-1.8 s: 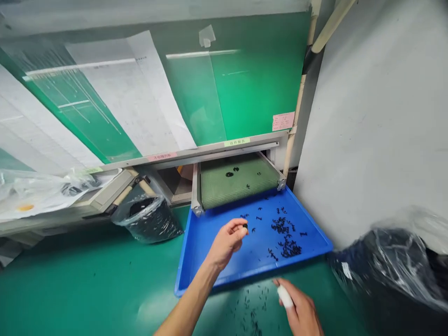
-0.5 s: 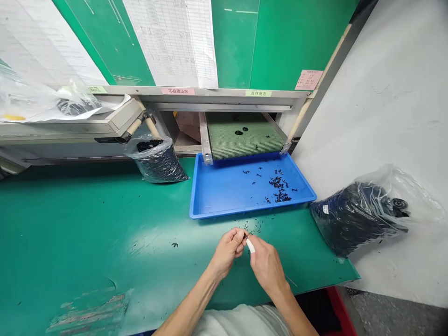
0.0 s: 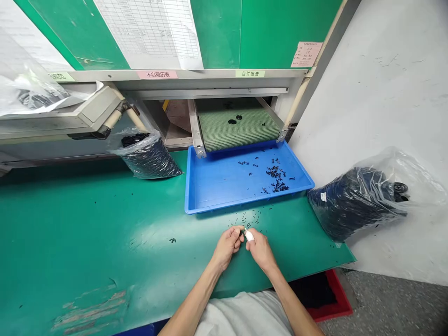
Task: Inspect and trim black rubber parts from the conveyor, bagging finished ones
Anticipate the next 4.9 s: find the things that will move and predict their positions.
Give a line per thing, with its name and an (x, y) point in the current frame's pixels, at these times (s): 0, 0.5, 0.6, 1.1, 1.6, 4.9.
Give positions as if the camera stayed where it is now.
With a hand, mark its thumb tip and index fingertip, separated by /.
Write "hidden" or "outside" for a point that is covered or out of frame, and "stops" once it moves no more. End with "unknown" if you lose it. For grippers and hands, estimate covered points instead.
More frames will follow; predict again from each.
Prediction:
black rubber disc: (242, 232) (244, 231) (244, 230) (241, 226) (238, 222) hidden
left hand: (240, 227)/(243, 230) (239, 227)/(238, 235) (240, 229)/(240, 236) (261, 230)/(261, 234) (243, 227)/(241, 216) (237, 128)/(237, 127)
right hand: (254, 242)/(244, 241) (248, 235)/(241, 229) (246, 238)/(239, 233) (267, 238)/(258, 232) (274, 245)/(265, 234) unknown

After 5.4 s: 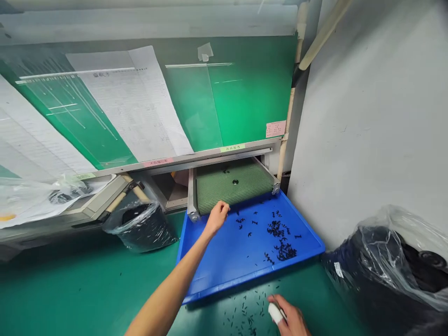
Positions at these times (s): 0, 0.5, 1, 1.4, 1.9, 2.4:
thin trimming tool: hidden hidden outside outside (269, 334) (271, 325)
black rubber disc: (230, 233) outside outside outside (206, 317) hidden
left hand: (228, 204)/(228, 208) (242, 328)/(242, 321) outside outside (220, 295)/(225, 296) (247, 272)/(253, 269)

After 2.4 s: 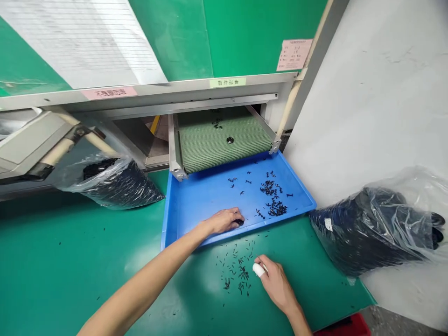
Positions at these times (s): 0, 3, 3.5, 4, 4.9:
black rubber disc: (230, 140) (232, 144) (233, 143) (240, 178) (235, 291)
left hand: (239, 226)/(245, 223) (232, 144)/(232, 144) (239, 146)/(234, 143) (238, 173)/(238, 178) (230, 298)/(232, 301)

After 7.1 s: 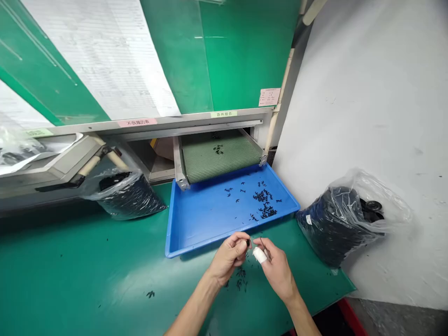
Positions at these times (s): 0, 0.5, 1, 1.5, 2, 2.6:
thin trimming tool: (262, 244) (251, 264) (241, 269) (266, 280) (266, 284) (244, 261)
black rubber disc: (248, 243) (239, 264) (230, 266) (230, 269) (231, 268) (224, 283)
left hand: (246, 241)/(247, 238) (236, 266)/(239, 262) (228, 267)/(232, 263) (229, 269)/(233, 266) (229, 270)/(232, 265) (229, 264)/(232, 259)
right hand: (258, 249)/(252, 246) (249, 268)/(241, 261) (253, 280)/(239, 267) (254, 281)/(237, 270) (250, 281)/(237, 273) (248, 267)/(240, 260)

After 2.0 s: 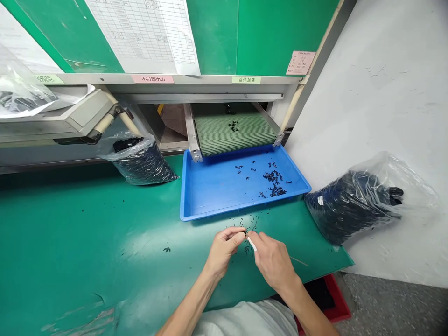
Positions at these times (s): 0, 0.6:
thin trimming tool: (277, 249) (254, 230)
black rubber disc: (244, 233) (235, 245)
right hand: (262, 245)/(249, 238) (259, 235)/(250, 229)

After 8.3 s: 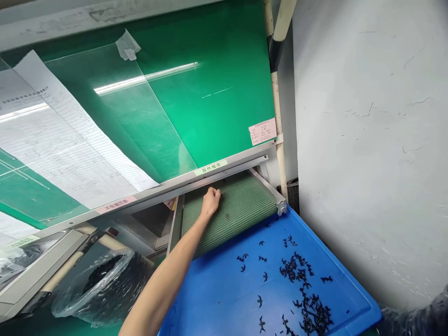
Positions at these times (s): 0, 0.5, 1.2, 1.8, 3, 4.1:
handful of black rubber parts: (216, 192) (224, 328) outside outside outside outside
left hand: (220, 191)/(219, 196) (226, 302)/(228, 312) outside outside outside outside

